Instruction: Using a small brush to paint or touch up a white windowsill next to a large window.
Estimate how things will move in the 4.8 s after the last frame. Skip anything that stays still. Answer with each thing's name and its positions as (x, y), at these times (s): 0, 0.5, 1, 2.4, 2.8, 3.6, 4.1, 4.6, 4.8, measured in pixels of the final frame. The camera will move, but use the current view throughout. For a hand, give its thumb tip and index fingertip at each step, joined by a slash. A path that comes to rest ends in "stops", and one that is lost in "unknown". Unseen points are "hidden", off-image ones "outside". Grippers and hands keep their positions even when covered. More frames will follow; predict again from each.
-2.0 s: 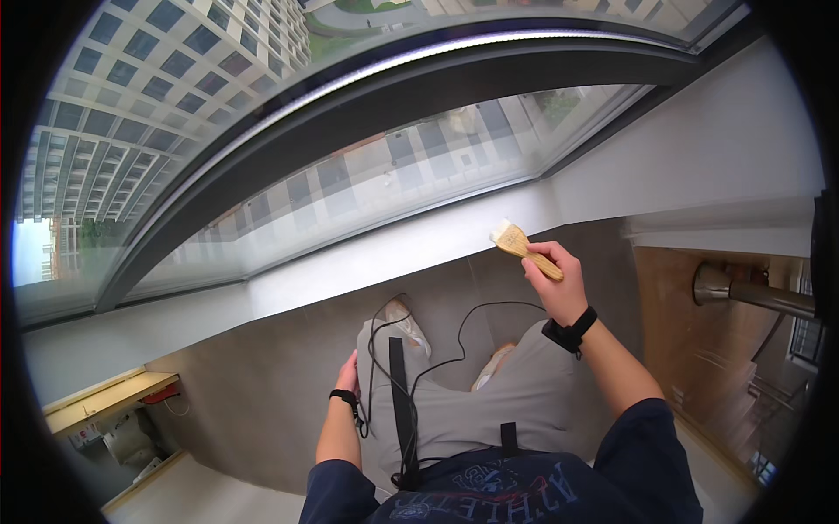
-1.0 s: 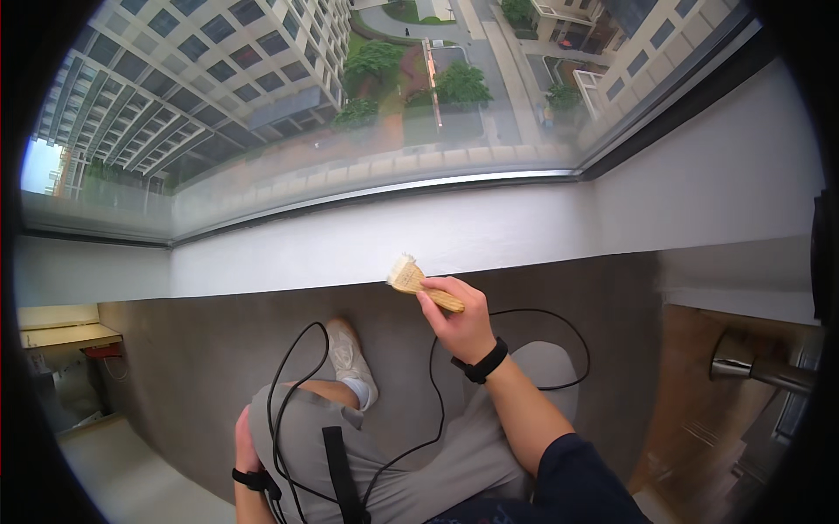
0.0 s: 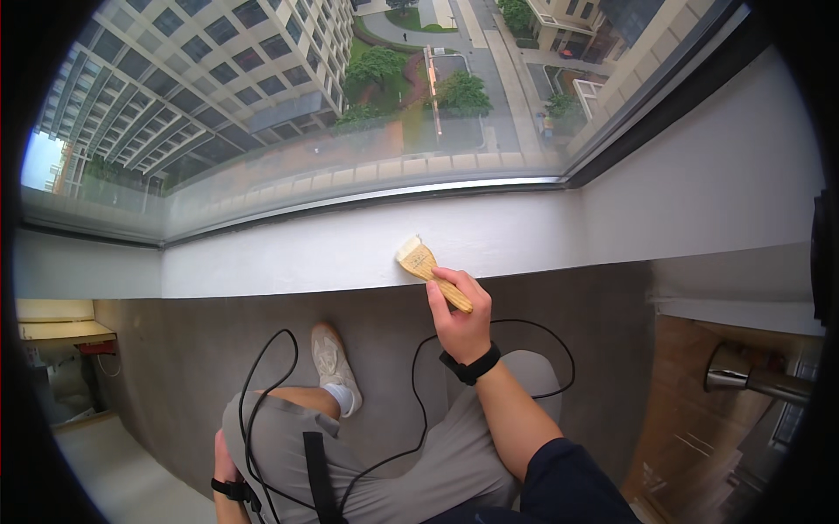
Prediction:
small wooden-handled paintbrush: (433, 272) (446, 256) (415, 278) (537, 234) (481, 237) (532, 241) (461, 278) (443, 300) (440, 280)
left hand: (226, 424)/(241, 423) (223, 417)/(237, 416) (228, 417)/(241, 412) (225, 405)/(239, 405) (230, 359)/(227, 357) (471, 450)/(470, 438) (483, 458)/(478, 451) (501, 445)/(498, 441) (512, 444)/(512, 437)
right hand: (432, 283)/(437, 269) (447, 270)/(453, 256) (422, 287)/(421, 271) (524, 244)/(535, 228) (483, 254)/(487, 232) (526, 259)/(525, 237) (474, 293)/(470, 268) (455, 315)/(453, 298) (451, 301)/(450, 281)

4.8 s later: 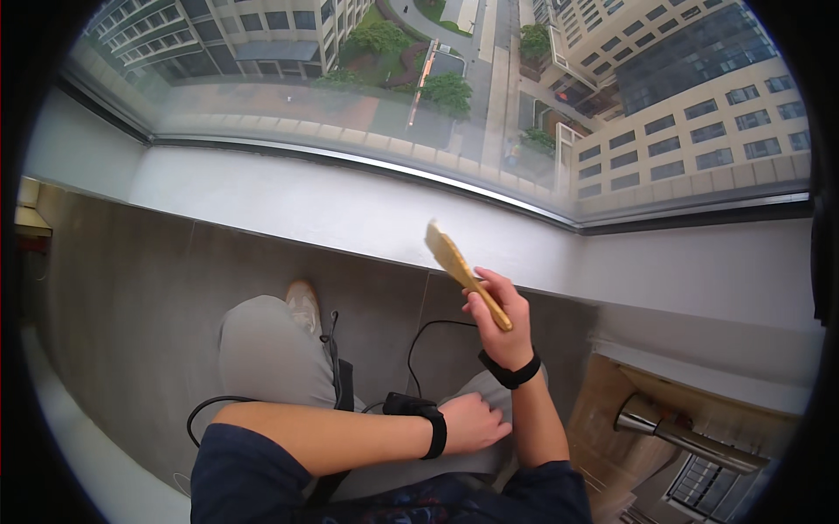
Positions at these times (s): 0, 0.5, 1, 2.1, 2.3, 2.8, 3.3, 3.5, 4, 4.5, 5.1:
small wooden-handled paintbrush: (467, 275) (429, 286) (426, 289) (363, 242) (377, 213) (358, 200) (318, 246) (302, 268) (330, 314) (378, 300) (417, 264)
left hand: (484, 433)/(485, 427) (488, 445)/(486, 439) (499, 449)/(493, 442) (486, 426)/(479, 419) (468, 442)/(461, 437) (464, 447)/(460, 439) (472, 445)/(470, 437) (483, 457)/(484, 445) (481, 474)/(477, 463) (477, 498)/(472, 496) (506, 472)/(525, 452)
right hand: (473, 296)/(475, 278) (438, 300)/(439, 284) (424, 300)/(428, 289) (379, 234)/(374, 230) (386, 217)/(378, 216) (362, 205)/(357, 207) (311, 260)/(321, 248) (301, 271)/(311, 266) (331, 323)/(338, 312) (375, 316)/(380, 301) (410, 279)/(414, 264)

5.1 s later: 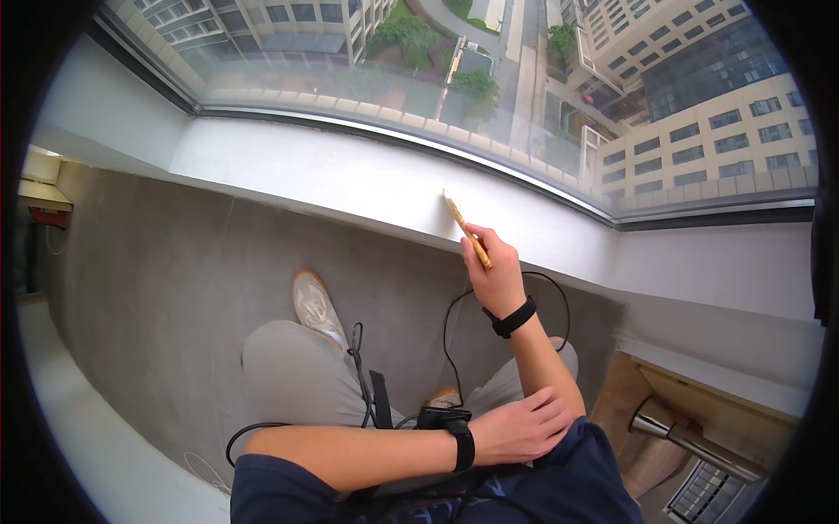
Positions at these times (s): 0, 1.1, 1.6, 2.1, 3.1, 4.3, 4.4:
small wooden-handled paintbrush: (467, 231) (406, 256) (431, 225) (417, 228) (341, 211) (371, 199) (372, 199)
left hand: (542, 439)/(561, 419) (520, 419)/(551, 396) (531, 413)/(560, 389) (530, 410)/(553, 385) (573, 383)/(586, 355) (578, 410)/(593, 386) (578, 410)/(593, 385)
right hand: (459, 244)/(463, 231) (405, 279)/(409, 263) (427, 241)/(431, 230) (417, 241)/(418, 230) (345, 207)/(342, 205) (380, 222)/(379, 196) (381, 220)/(380, 195)

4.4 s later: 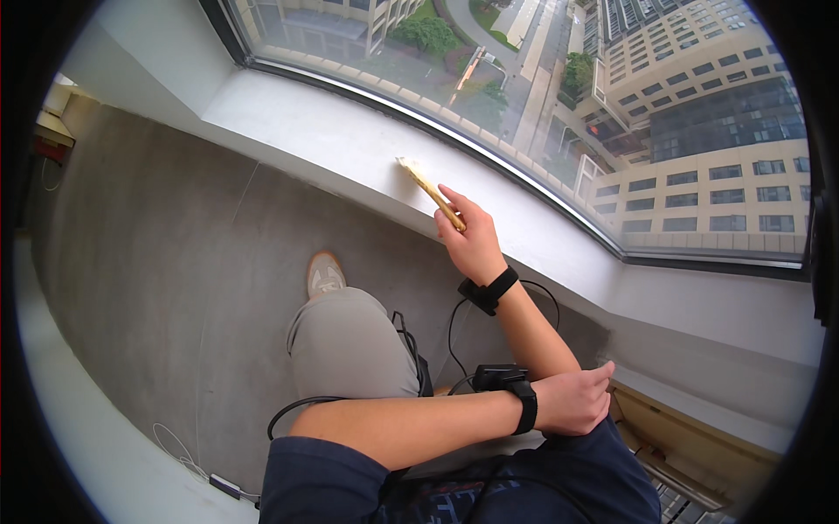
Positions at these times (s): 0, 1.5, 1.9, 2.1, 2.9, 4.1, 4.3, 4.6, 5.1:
small wooden-handled paintbrush: (431, 193) (444, 201) (423, 213) (428, 228) (430, 235) (459, 190) (408, 205) (466, 195) (462, 193)
left hand: (591, 411)/(605, 391) (540, 412)/(564, 391) (497, 421)/(532, 400) (486, 418)/(523, 404) (468, 424)/(502, 423) (428, 415)/(435, 405) (428, 414)/(427, 410) (424, 407)/(421, 406) (422, 403)/(419, 403)
right hand: (438, 215)/(438, 191) (439, 225)/(439, 201) (423, 233)/(423, 208) (422, 247)/(428, 225) (429, 250)/(435, 232) (456, 206)/(458, 189) (422, 217)/(419, 200) (458, 210)/(462, 194) (452, 210)/(458, 194)

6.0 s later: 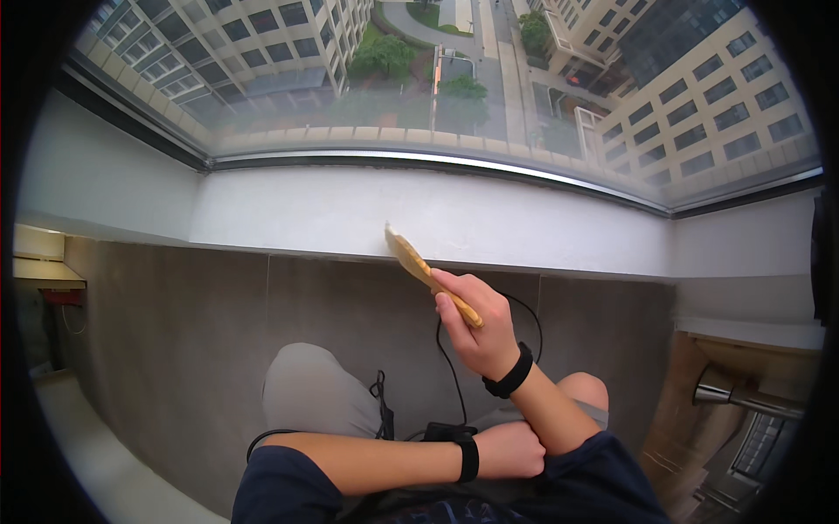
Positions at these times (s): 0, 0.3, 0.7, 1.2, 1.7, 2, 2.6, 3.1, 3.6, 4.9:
small wooden-handled paintbrush: (430, 276) (419, 298) (441, 277) (437, 283) (433, 280) (454, 259) (442, 267) (444, 264) (434, 281) (447, 265)
right hand: (439, 298)/(435, 271) (430, 312)/(424, 288) (444, 297)/(441, 274) (442, 299)/(439, 276) (441, 298)/(438, 274) (457, 280)/(453, 257) (450, 285)/(442, 263) (453, 280)/(447, 258) (447, 292)/(437, 272) (450, 285)/(448, 262)

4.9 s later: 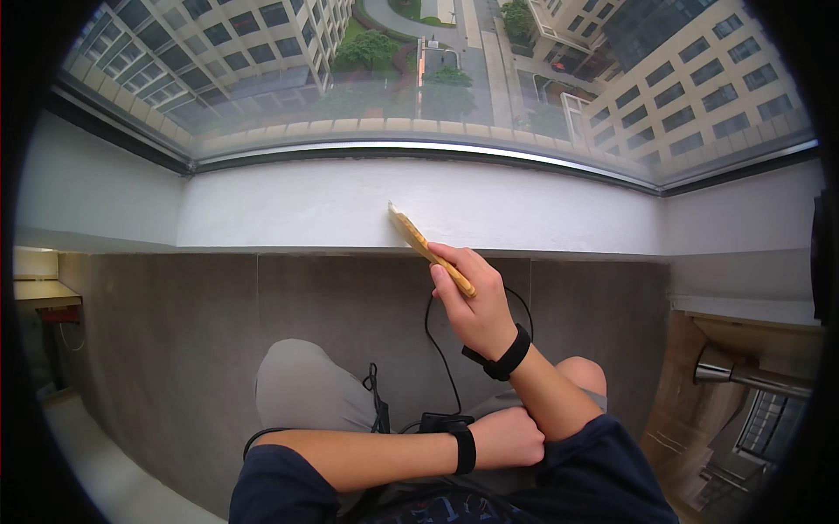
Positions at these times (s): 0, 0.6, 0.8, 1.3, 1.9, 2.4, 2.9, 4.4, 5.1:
small wooden-handled paintbrush: (430, 252) (430, 253) (430, 253) (430, 253) (428, 252) (428, 252) (427, 252) (192, 252) (192, 274)
left hand: (519, 448)/(515, 445) (518, 448)/(514, 445) (519, 448)/(515, 445) (519, 447)/(514, 445) (519, 448)/(514, 446) (519, 447)/(514, 446) (518, 446)/(513, 445) (511, 449)/(512, 442) (504, 463)/(510, 454)
right hand: (434, 271)/(431, 248) (433, 273)/(430, 250) (433, 273)/(430, 250) (432, 274)/(429, 251) (432, 274)/(430, 251) (433, 274)/(430, 251) (431, 273)/(430, 250) (192, 253)/(196, 245) (196, 282)/(197, 274)

